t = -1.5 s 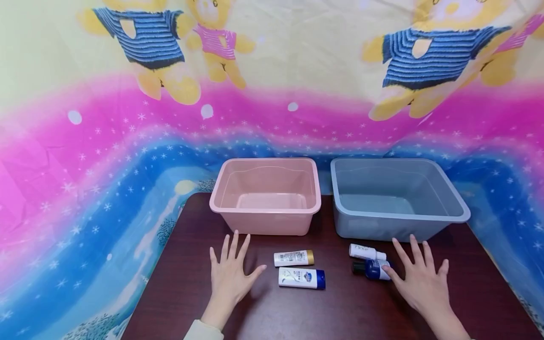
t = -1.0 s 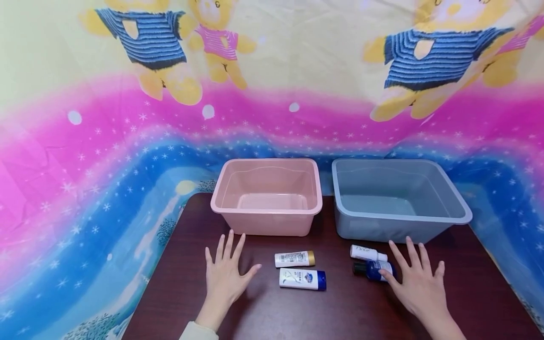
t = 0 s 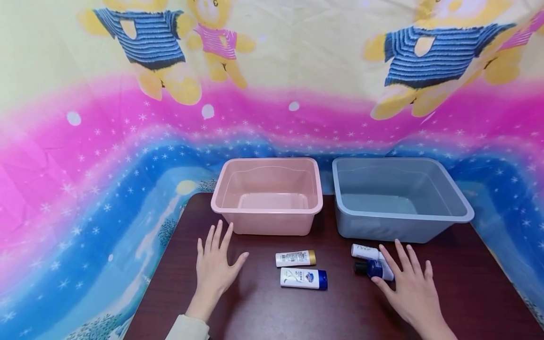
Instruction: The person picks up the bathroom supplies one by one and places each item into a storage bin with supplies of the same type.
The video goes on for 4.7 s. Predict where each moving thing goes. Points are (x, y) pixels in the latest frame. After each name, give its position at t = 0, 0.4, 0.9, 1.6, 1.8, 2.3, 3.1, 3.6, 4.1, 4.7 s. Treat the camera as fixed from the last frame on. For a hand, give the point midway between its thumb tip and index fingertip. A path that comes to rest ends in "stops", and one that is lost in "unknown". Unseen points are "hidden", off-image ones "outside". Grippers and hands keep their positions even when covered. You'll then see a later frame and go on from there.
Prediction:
left hand: (242, 239) (236, 231) (234, 222) (227, 210) (226, 208) (225, 202) stops

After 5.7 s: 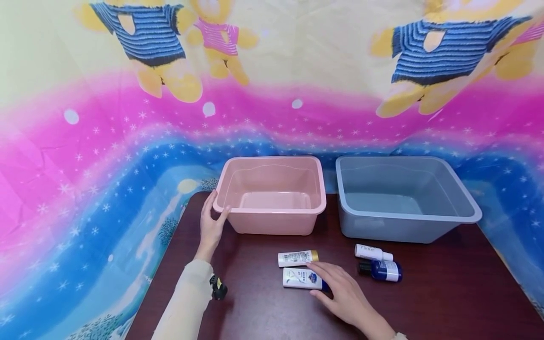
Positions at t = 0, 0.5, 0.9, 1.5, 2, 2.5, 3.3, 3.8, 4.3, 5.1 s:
right hand: (312, 280) (305, 279) (303, 279) (301, 280) (301, 280) (301, 280) (300, 280) (299, 279) (298, 277) (297, 272)

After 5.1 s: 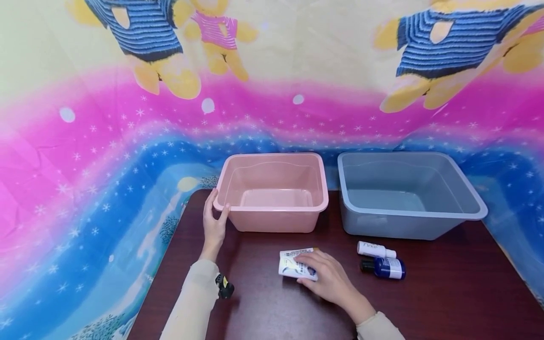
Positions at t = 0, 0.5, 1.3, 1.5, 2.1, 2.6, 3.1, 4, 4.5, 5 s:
white bottle with blue cap: (303, 269) (301, 265) (300, 257) (300, 254) (299, 246) (298, 241) (296, 234) (292, 222) (291, 214) (291, 207)
right hand: (299, 272) (297, 267) (296, 259) (295, 256) (295, 248) (295, 242) (293, 236) (289, 224) (288, 216) (288, 209)

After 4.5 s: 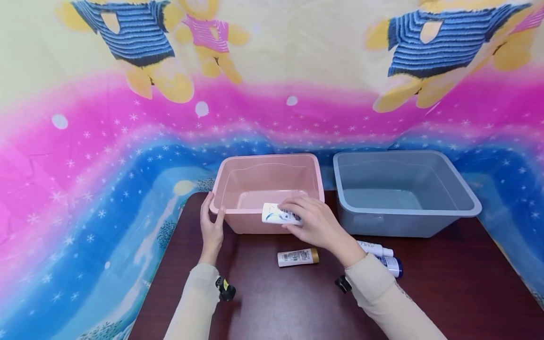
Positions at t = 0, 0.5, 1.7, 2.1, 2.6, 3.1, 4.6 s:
white bottle with blue cap: (286, 215) (286, 208) (285, 198) (284, 196) (284, 192) stops
right hand: (284, 218) (283, 210) (281, 200) (281, 197) (281, 193) stops

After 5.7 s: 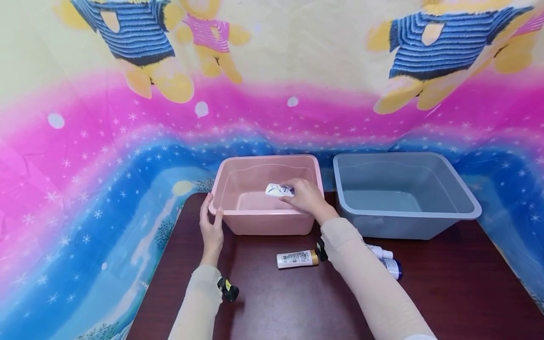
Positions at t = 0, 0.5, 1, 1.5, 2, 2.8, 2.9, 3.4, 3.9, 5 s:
white bottle with blue cap: (285, 191) (280, 209) stops
right hand: (282, 192) (285, 187) (286, 186) (287, 185) (290, 186) (294, 190) (294, 191) (295, 200) (295, 211) (297, 237)

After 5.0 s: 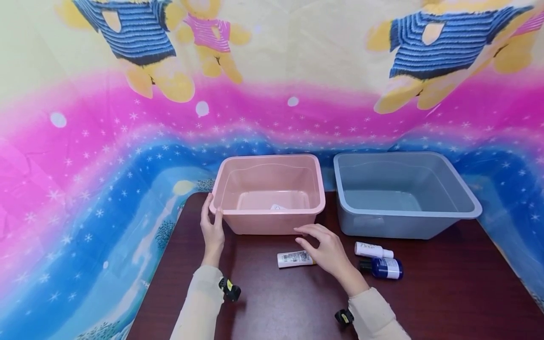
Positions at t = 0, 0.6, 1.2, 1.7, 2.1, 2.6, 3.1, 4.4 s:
right hand: (298, 236) (296, 248) (298, 252) (298, 254) (297, 255) (295, 255) (293, 257) (293, 261)

